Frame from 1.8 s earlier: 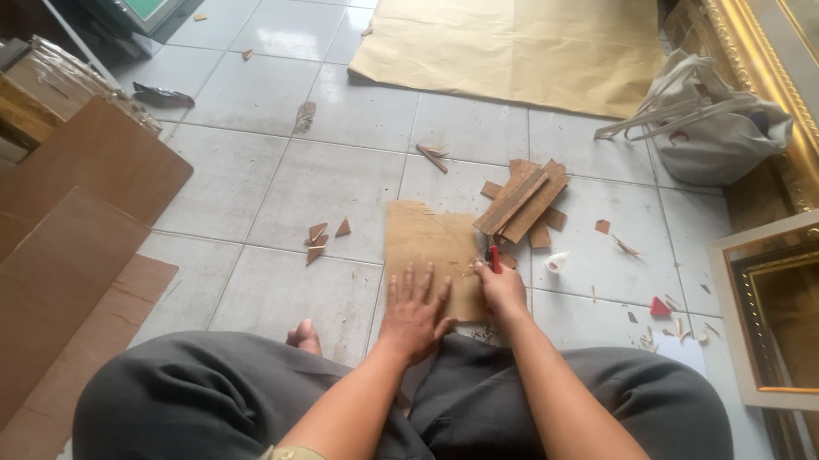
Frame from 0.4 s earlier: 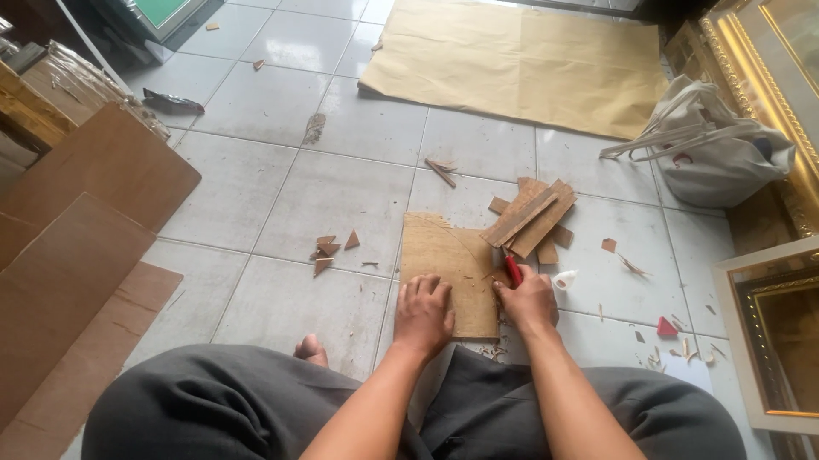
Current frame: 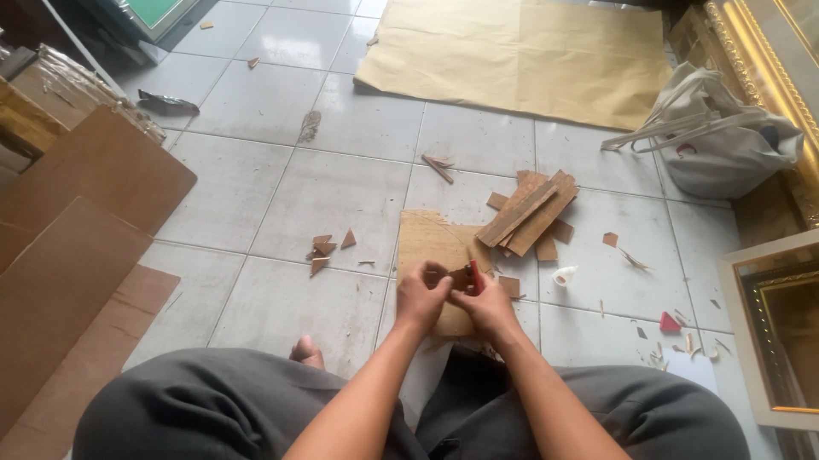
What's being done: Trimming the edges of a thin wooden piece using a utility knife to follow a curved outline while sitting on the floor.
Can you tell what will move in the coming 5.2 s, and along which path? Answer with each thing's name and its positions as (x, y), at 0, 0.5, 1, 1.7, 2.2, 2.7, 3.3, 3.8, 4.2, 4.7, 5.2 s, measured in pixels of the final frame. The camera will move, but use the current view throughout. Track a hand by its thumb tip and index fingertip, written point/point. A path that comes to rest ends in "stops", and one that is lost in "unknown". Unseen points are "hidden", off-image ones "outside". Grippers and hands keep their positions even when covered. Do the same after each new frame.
red utility knife: (476, 275) (470, 273) (444, 281) (442, 286) (456, 308) (471, 275) (452, 277) (450, 278) (450, 289) (464, 301) (497, 283)
small thin brown wood piece: (459, 277) (438, 280) (437, 278) (435, 275) (432, 279) (439, 275) (437, 269) (442, 274) (446, 278) (452, 280) (459, 287)
left hand: (447, 280)/(446, 270) (426, 292)/(433, 286) (426, 287)/(425, 290) (421, 283)/(419, 283) (423, 285)/(421, 284) (434, 278)/(432, 268) (433, 278)/(436, 282) (432, 279)/(431, 282) (429, 280)/(428, 282) (443, 286)/(440, 280) (456, 283)/(462, 287)
right hand: (436, 285)/(458, 277) (462, 273)/(463, 294) (439, 285)/(451, 303) (439, 289)/(453, 309) (450, 310)/(462, 331) (473, 278)/(468, 306) (445, 280)/(455, 300) (445, 281)/(457, 301) (447, 293)/(457, 311) (471, 305)/(468, 331) (476, 298)/(479, 291)

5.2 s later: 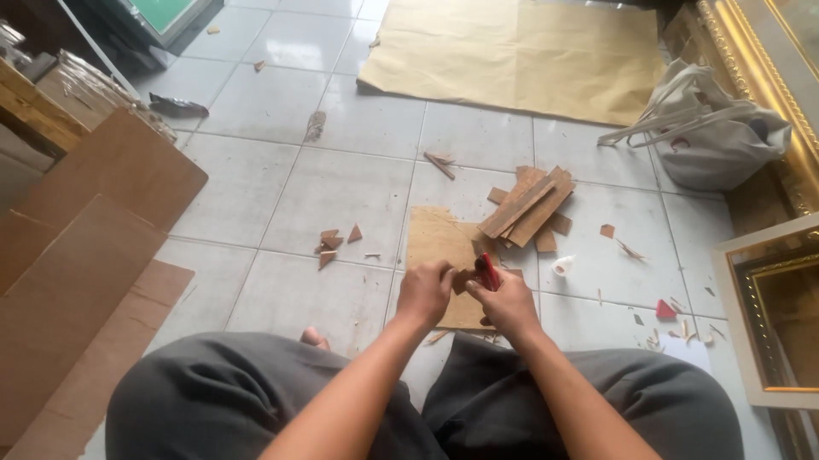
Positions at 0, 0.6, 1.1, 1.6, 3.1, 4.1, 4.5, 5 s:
red utility knife: (489, 271) (478, 269) (468, 268) (450, 297) stops
small thin brown wood piece: (453, 276) (427, 265) (443, 285) (427, 291) stops
left hand: (451, 273)/(456, 277) (432, 270)/(424, 266) (441, 276)/(440, 280) (422, 287)/(428, 294) stops
right hand: (469, 285)/(472, 279) (459, 282)/(468, 291) (455, 276)/(456, 280) (450, 304)/(457, 311) (450, 305)/(464, 314) (442, 301)/(458, 311) stops

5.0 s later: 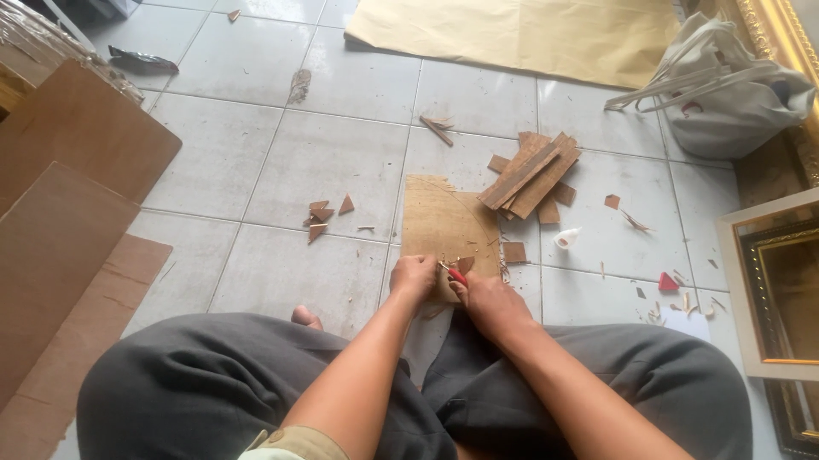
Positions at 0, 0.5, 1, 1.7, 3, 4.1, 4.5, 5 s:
red utility knife: (456, 276) (463, 268) (496, 240) (470, 262) (453, 275) stops
small thin brown wood piece: (439, 266) (437, 250) (466, 245) (435, 263) stops
left hand: (432, 261)/(438, 270) (429, 246)/(436, 262) (469, 240)/(469, 251) (431, 264)/(431, 264) (427, 257)/(435, 264) stops
right hand: (452, 283)/(470, 293) (458, 273)/(468, 292) (468, 236)/(473, 241) (451, 262)/(462, 281) (451, 273)/(466, 300) stops

